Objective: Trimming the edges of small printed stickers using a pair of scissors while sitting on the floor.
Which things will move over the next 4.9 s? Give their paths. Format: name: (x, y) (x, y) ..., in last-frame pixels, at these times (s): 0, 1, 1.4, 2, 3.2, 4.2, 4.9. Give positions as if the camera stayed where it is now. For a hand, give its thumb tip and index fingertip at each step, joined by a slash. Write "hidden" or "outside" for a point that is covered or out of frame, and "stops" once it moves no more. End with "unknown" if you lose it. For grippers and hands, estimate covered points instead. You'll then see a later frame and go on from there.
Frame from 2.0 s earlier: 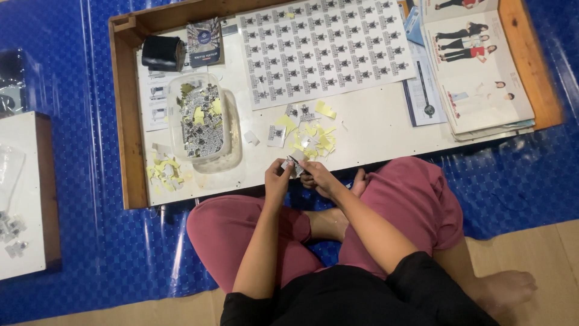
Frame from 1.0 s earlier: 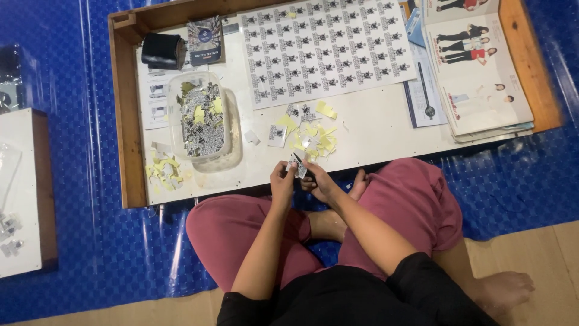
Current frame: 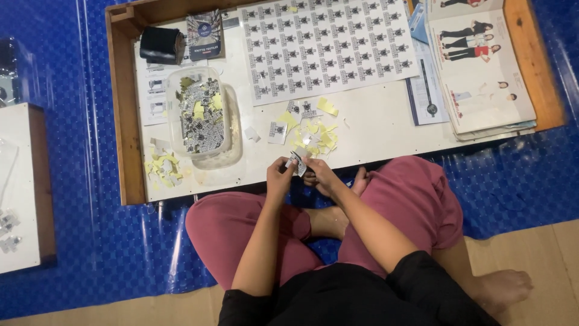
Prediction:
small black scissors: (302, 163) (300, 160) (310, 147) (309, 149) (306, 163) stops
right hand: (304, 157)/(304, 167) (300, 154)/(302, 166) (316, 141)/(312, 155) (301, 155)/(308, 158) (304, 155)/(307, 170) (304, 157)/(313, 171) (304, 159)/(313, 171)

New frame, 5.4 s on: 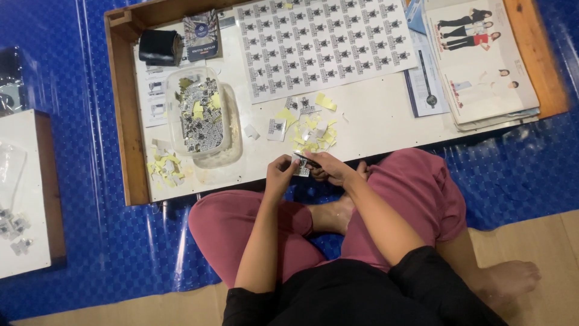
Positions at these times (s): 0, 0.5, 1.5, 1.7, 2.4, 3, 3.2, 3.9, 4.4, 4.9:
small printed sticker: (301, 167) (308, 164) (304, 164) (303, 164) (303, 163) (288, 161) (286, 160) (287, 164) stops
right hand: (306, 152)/(310, 167) (309, 152)/(306, 165) (304, 156)/(299, 166) (303, 156)/(297, 167) (310, 149)/(304, 160) (298, 162)/(299, 161) (303, 153)/(300, 163) (302, 154)/(297, 168) stops

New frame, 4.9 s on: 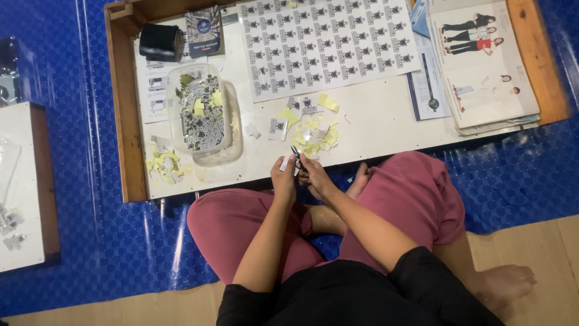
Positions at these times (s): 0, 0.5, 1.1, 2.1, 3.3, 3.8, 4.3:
small black scissors: (298, 157) (297, 157) (297, 156) (313, 145) (303, 158) stops
left hand: (292, 155)/(293, 162) (292, 154)/(293, 163) (293, 154)/(294, 163) (279, 152)/(292, 148) (299, 155)/(296, 161) (298, 157)/(296, 164) (295, 161)/(292, 168)
right hand: (303, 153)/(297, 167) (302, 153)/(297, 167) (303, 153)/(298, 167) (305, 152)/(308, 154) (305, 151)/(301, 166) (303, 152)/(302, 168) (302, 156)/(307, 169)

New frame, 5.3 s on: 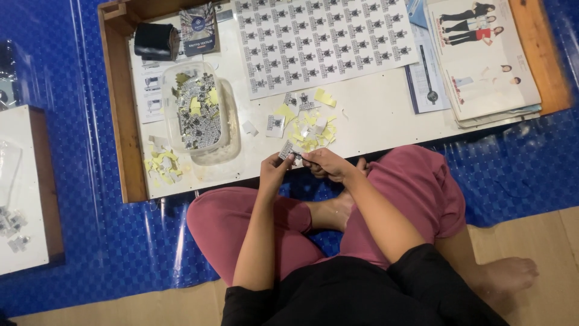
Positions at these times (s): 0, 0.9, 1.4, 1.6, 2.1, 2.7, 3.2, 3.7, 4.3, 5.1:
left hand: (292, 157)/(292, 162) (298, 157)/(297, 164) (296, 155)/(292, 159) (301, 158)/(298, 164) (301, 156)/(298, 162) (300, 159)/(298, 164) (301, 158)/(298, 163) (300, 157)/(298, 162) (281, 145)/(286, 150) (290, 149)/(289, 154)
right hand: (303, 153)/(310, 166) (303, 151)/(308, 164) (304, 151)/(308, 163) (305, 149)/(308, 163) (305, 149)/(306, 163) (305, 149)/(306, 165) (307, 149)/(307, 163) (308, 142)/(308, 158) (297, 154)/(299, 155) (303, 147)/(305, 164)

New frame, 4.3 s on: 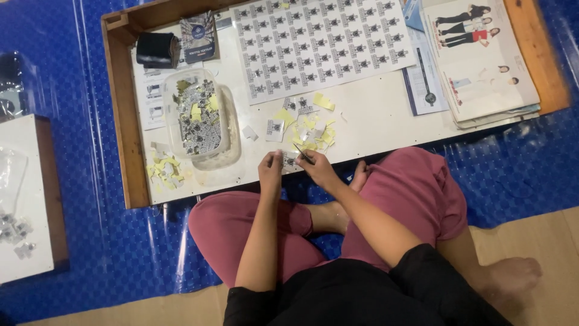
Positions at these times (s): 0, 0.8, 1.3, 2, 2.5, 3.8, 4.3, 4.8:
left hand: (279, 151)/(284, 156) (288, 155)/(287, 160) (291, 157)/(290, 161) (290, 158)/(289, 161) (292, 158)/(291, 161) (293, 160)/(290, 167) (297, 160)/(296, 166) (298, 160)/(298, 166)
right hand: (295, 160)/(297, 161) (301, 153)/(303, 170) (304, 151)/(305, 167) (302, 151)/(307, 166) stops

